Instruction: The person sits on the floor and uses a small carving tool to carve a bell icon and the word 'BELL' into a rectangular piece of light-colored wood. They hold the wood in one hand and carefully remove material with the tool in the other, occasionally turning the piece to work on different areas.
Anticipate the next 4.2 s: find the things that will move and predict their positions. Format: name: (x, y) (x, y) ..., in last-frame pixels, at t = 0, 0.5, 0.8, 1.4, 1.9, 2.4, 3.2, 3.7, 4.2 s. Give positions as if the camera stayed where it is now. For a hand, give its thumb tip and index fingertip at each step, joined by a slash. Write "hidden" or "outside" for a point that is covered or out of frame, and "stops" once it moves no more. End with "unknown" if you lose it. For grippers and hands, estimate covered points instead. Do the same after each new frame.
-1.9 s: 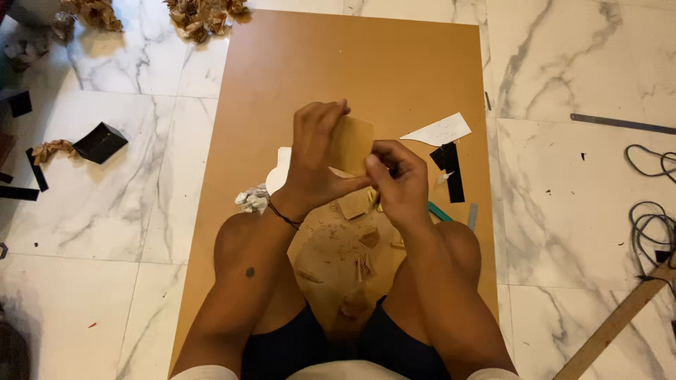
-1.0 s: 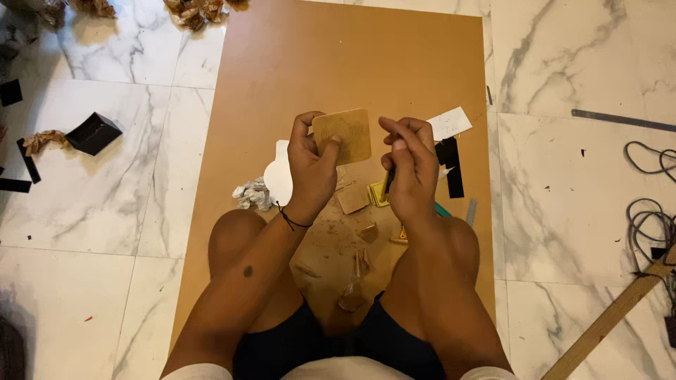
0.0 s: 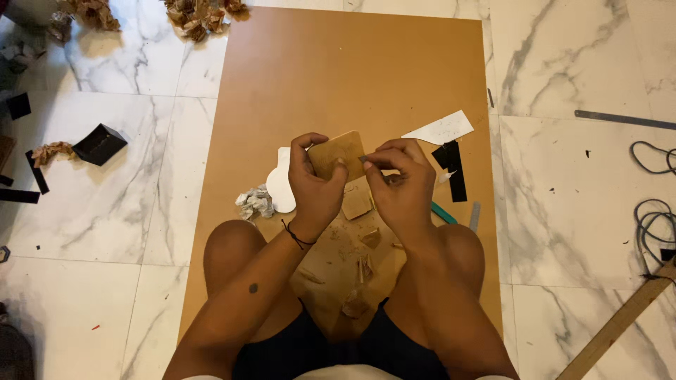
small black-handled carving blade: (372, 161) (368, 161) (367, 163) (373, 160) (380, 170) (411, 164) (415, 156) (400, 160) (368, 162)
left hand: (340, 165)/(325, 141) (341, 160)/(321, 143) (345, 158)/(318, 144) (353, 158)/(326, 141) (347, 163)/(332, 146) (345, 165)/(332, 144) (344, 166)/(333, 141) (343, 164)/(329, 141) (342, 160)/(324, 142)
right hand: (372, 161)/(368, 158) (368, 162)/(364, 158) (365, 163)/(362, 160) (371, 158)/(370, 154) (366, 160)/(370, 152) (387, 150)/(396, 138) (396, 144)/(399, 135) (401, 171)/(390, 170) (367, 160)/(363, 160)

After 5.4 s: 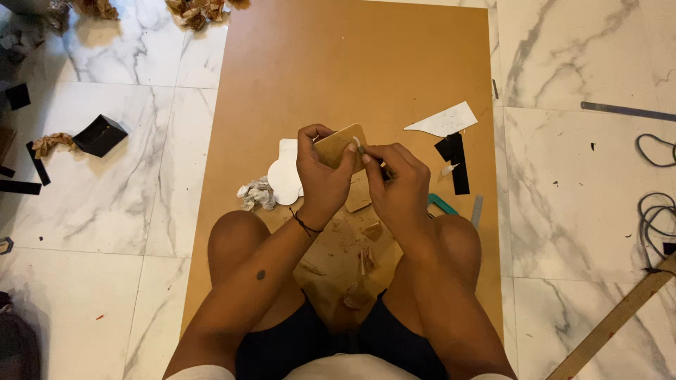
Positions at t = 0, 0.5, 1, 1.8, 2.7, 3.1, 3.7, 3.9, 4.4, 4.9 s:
small tan rectangular plaque: (341, 148) (344, 152) (339, 147) (340, 147) (343, 146) (345, 144) (356, 150) (355, 148) (352, 148) (349, 146)
left hand: (350, 148)/(331, 135) (353, 145)/(338, 137) (339, 154)/(333, 128) (348, 154)/(330, 128) (353, 153)/(334, 127) (346, 150)/(337, 127) (335, 146)/(350, 131) (331, 142)/(348, 130) (327, 139)/(344, 126) (323, 137)/(340, 125)

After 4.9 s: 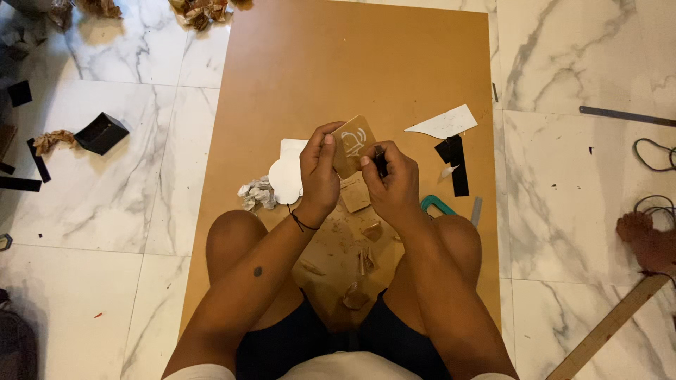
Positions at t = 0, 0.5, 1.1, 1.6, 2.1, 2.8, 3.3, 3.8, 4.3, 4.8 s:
small tan rectangular plaque: (352, 145) (342, 139) (359, 139) (333, 131) (337, 134) stops
small black-handled carving blade: (380, 160) (384, 164) (373, 158) (401, 166) (376, 149) (379, 159) stops
left hand: (327, 136)/(344, 124) (314, 128)/(330, 117) (340, 139)/(357, 129) (304, 123)/(317, 111) (342, 147)/(326, 118) (349, 152)/(320, 113) (352, 153)/(323, 117) stops
right hand: (369, 155)/(367, 161) (369, 158)/(367, 164) (354, 152)/(355, 143) (378, 157)/(379, 151) (377, 151)/(374, 144) (377, 154)/(370, 152) (371, 158)/(366, 157) (371, 158)/(365, 157) (372, 160)/(368, 155) (375, 156)/(371, 155)

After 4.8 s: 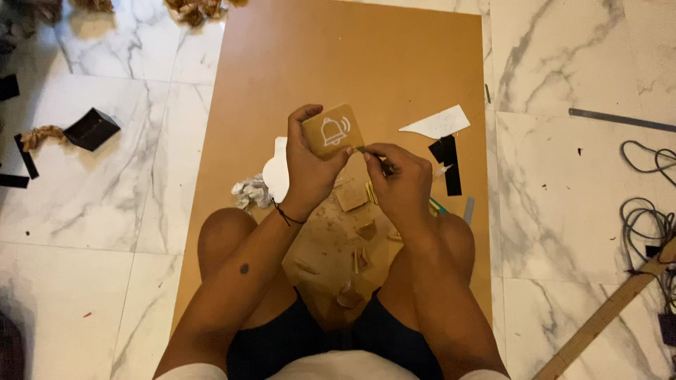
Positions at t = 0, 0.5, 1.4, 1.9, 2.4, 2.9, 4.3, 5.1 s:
right hand: (370, 154)/(366, 153) (367, 153)/(362, 153) (366, 151)/(362, 151) (365, 155)/(361, 152) (375, 150)/(374, 142) (362, 151)/(364, 148) (361, 151)/(360, 153) (360, 152)/(357, 153)

